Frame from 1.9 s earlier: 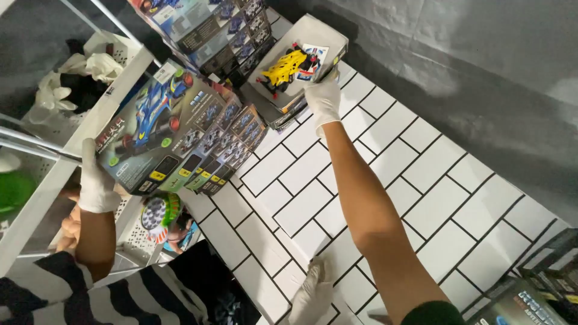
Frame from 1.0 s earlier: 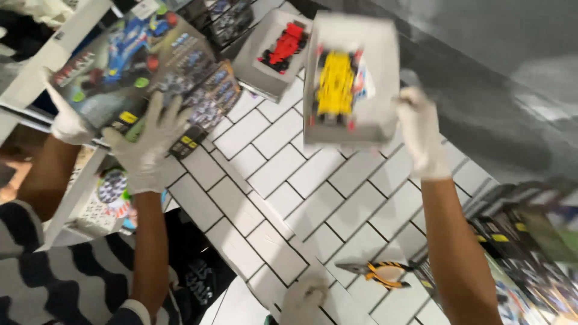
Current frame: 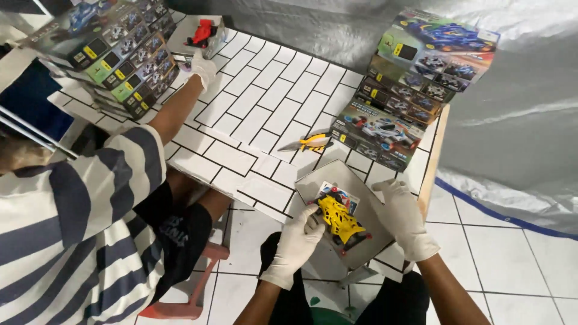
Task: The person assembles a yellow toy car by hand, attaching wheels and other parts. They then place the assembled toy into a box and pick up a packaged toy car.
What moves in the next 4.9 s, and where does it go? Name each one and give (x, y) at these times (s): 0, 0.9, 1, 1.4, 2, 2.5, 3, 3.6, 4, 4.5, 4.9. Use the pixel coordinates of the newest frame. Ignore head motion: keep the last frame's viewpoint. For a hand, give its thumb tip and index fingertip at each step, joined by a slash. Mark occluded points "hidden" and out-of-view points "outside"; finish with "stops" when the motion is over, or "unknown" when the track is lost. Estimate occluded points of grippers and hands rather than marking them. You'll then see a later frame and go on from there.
open grey cardboard box: (345, 217) (376, 223) stops
yellow toy car body: (339, 219) (350, 193) (349, 195) (346, 207) (347, 209) (343, 190) (342, 201) (346, 218) (341, 223) (340, 231) (340, 199)
left hand: (322, 225)/(315, 204) (356, 203)/(348, 192) (355, 199)/(347, 190) (359, 205)/(347, 198) (349, 190)/(341, 191) (349, 181)/(338, 172) (348, 191)/(339, 181) (360, 211)/(350, 194) (359, 219)/(352, 203) (366, 223)/(357, 209) (355, 190)/(345, 179)
right hand: (366, 196)/(365, 192) (344, 225)/(365, 191) (346, 226)/(367, 190) (361, 182)/(362, 188) (369, 208)/(372, 201) (362, 220)/(368, 214) (372, 207)/(374, 198) (367, 200)/(368, 194) (361, 194)/(363, 198) (364, 200)/(368, 196) (371, 220)/(372, 214)

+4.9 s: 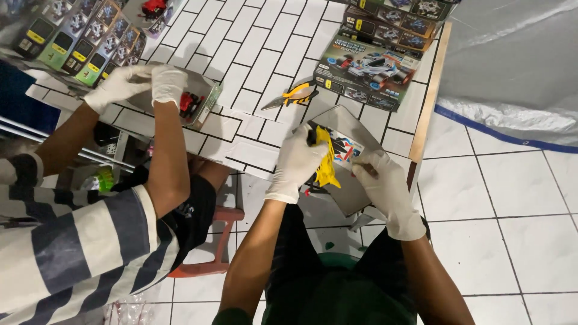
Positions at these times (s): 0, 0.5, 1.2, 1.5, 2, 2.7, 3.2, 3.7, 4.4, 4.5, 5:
yellow toy car body: (325, 159) (319, 139) (331, 142) (322, 143) (330, 150) (326, 151) (331, 153) (334, 154) (336, 150) (340, 151) (355, 162)
black toy car chassis: hidden hidden hidden hidden hidden hidden hidden hidden hidden (325, 156) (308, 143)
left hand: (329, 143)/(318, 134) (316, 134)/(296, 128) (328, 139)/(307, 134) (317, 138)/(298, 134) (322, 144)/(303, 138) (325, 137)/(313, 131) (332, 137)/(324, 138) (336, 140)/(326, 136) (321, 134)/(317, 128) (315, 134)/(314, 131) (289, 137)/(295, 136)
right hand: (353, 171)/(352, 165) (340, 168)/(347, 169) (346, 175)/(355, 169) (351, 172)/(356, 155) (356, 163)/(356, 160) (338, 184)/(336, 154) (334, 177)/(343, 175) (350, 179)/(347, 170) (337, 178)/(345, 138) (341, 179)/(349, 138) (354, 178)/(360, 149)

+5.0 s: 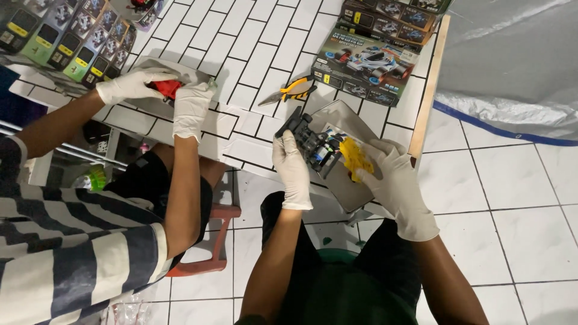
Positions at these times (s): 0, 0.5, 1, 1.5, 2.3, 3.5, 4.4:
black toy car chassis: (307, 140) (297, 139) (326, 148) (328, 157) (344, 133) (335, 132) (361, 129)
left hand: (288, 134)/(293, 132) (278, 133)/(280, 128) (311, 134)/(317, 145) (317, 136)/(322, 144) (356, 150)/(345, 141) (331, 154)/(331, 153) (318, 169)/(327, 152)
right hand: (355, 174)/(360, 146) (361, 160)/(366, 135) (331, 165)/(330, 157) (335, 164)/(338, 160) (358, 156)/(363, 156) (349, 158)/(350, 164) (378, 145)/(375, 145)

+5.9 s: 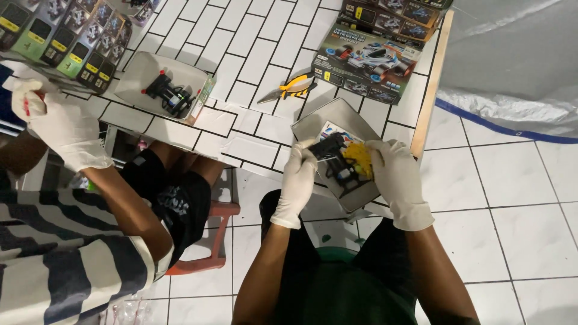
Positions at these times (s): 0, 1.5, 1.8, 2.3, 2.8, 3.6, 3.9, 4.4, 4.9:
thin metal axle with wheel: hidden (354, 164) (354, 164) (333, 159) hidden hidden hidden hidden hidden
left hand: (311, 161)/(317, 143) (354, 163)/(351, 161) (354, 163)/(352, 162) (325, 166)/(327, 151) (343, 174)/(333, 140) (342, 168)/(346, 143) (352, 171)/(351, 144) (343, 169)/(340, 165) (357, 164)/(353, 161)
right hand: (371, 154)/(368, 147) (355, 163)/(361, 158) (358, 163)/(363, 160) (368, 136)/(361, 120) (348, 173)/(344, 175) (365, 172)/(365, 151) (353, 172)/(351, 165) (348, 170)/(349, 163) (364, 167)/(366, 162)

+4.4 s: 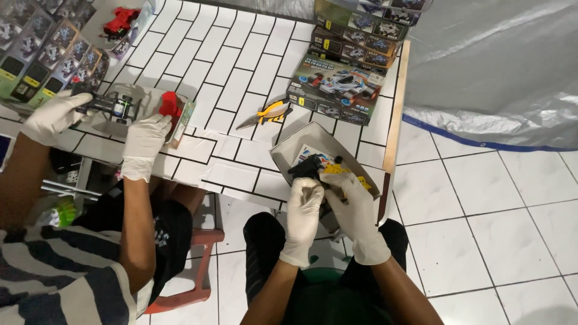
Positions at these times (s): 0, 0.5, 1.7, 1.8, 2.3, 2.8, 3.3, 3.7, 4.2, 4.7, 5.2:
black toy car chassis: (308, 171) (308, 171) (318, 172) (320, 169) (308, 162) (307, 163) (308, 162) (317, 168) (318, 159) (322, 169) (320, 159)
left hand: (320, 188)/(317, 185) (332, 183)/(328, 180) (313, 175)/(301, 164) (319, 174)/(308, 163) (307, 162)/(294, 150) (320, 172)/(317, 174) (313, 173)/(308, 168) (317, 164)/(313, 166) (324, 170)/(312, 164) (330, 168)/(323, 165) (318, 166)/(310, 164)
right hand: (324, 188)/(324, 182) (340, 185)/(340, 181) (342, 187)/(340, 174) (331, 185)/(332, 173) (339, 183)/(340, 169) (331, 180)/(334, 164) (318, 183)/(334, 168) (348, 173)/(355, 170) (333, 170)/(341, 160) (329, 171)/(336, 160) (343, 171)/(342, 154)

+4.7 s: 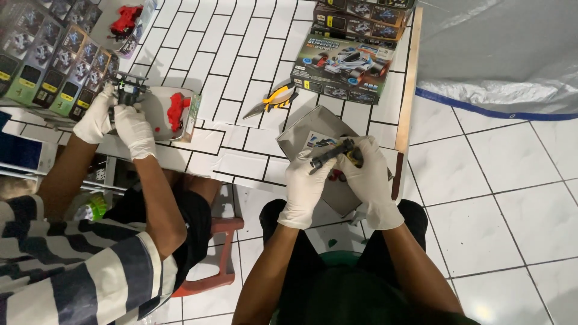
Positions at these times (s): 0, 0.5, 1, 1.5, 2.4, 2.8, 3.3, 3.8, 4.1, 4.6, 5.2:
yellow-handled pliers: (273, 100) (273, 100) (273, 100) (273, 100) (271, 102) (305, 98) (349, 161) (347, 170) (346, 182) (370, 169) (307, 89)
small toy motor: hidden (364, 151) (363, 155) (318, 157) (250, 182) (268, 163) (304, 158) (308, 163) (316, 157) (328, 148) hidden
left hand: (339, 153)/(331, 150) (327, 151)/(319, 149) (322, 148)/(312, 150) (322, 164)/(316, 159) (254, 184)/(248, 177) (273, 168)/(267, 158) (309, 165)/(305, 152) (314, 168)/(311, 155) (317, 163)/(320, 168) (322, 151)/(323, 145) (327, 177)/(309, 170)
right hand: (339, 155)/(345, 143) (353, 154)/(352, 136) (354, 162)/(364, 137) (321, 169)/(321, 151) (275, 109)/(280, 102) (317, 114)/(317, 117) (358, 171)/(365, 174) (356, 180)/(363, 185) (347, 195)/(357, 198) (376, 189)/(382, 192) (315, 101)/(318, 93)

